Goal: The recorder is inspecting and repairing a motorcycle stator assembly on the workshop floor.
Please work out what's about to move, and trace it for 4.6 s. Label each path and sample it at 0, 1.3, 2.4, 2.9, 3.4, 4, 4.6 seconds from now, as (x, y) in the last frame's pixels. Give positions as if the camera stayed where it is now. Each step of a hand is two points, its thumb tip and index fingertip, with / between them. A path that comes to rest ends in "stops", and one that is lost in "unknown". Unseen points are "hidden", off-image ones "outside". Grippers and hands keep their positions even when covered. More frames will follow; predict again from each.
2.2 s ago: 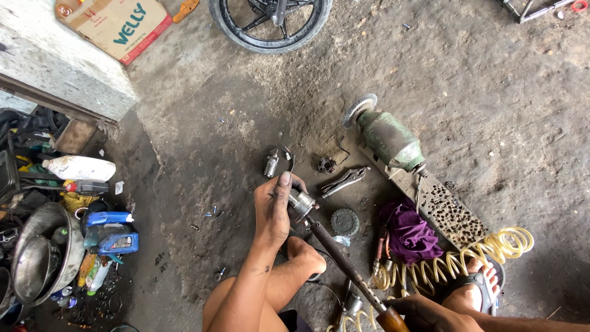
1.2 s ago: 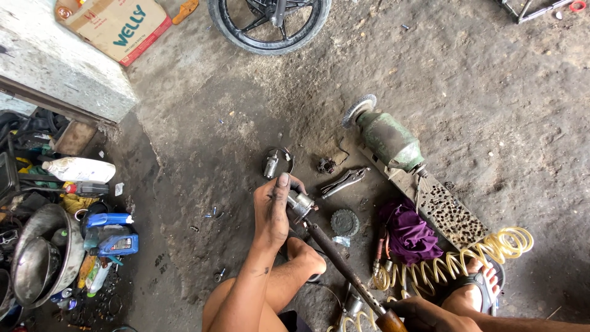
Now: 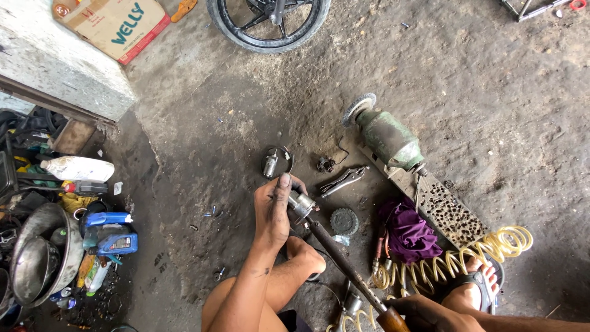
soldering iron with wooden handle: (358, 279) (357, 279) (346, 270) (345, 271) stops
right hand: (393, 312)/(401, 309) (391, 317)/(399, 311) outside/(377, 309) outside/(376, 309) outside/(371, 311) outside/(369, 312) outside/(368, 309)

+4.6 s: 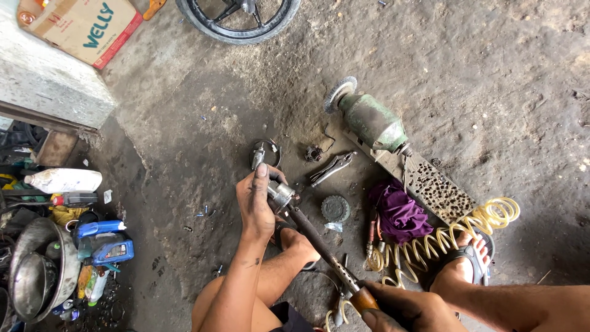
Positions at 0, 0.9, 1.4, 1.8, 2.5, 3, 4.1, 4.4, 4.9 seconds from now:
right hand: (372, 322)/(363, 296) (374, 323)/(368, 294) (435, 267)/(396, 292) (445, 257)/(385, 286) (372, 323)/(368, 301) (373, 325)/(365, 301) (370, 325)/(363, 304) (372, 325)/(368, 305) (376, 326)/(369, 301)

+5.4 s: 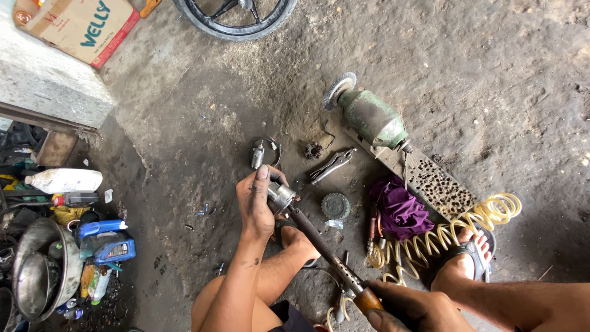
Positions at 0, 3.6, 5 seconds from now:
round metal stator assembly: (281, 197) (290, 166) (284, 200)
soldering iron with wooden handle: (336, 263) (417, 193) (405, 187)
left hand: (262, 170)/(284, 187) (298, 177)/(289, 151) (242, 183)/(290, 165)
right hand: (378, 322)/(370, 296) (411, 253)/(416, 236) (427, 218)/(417, 225)

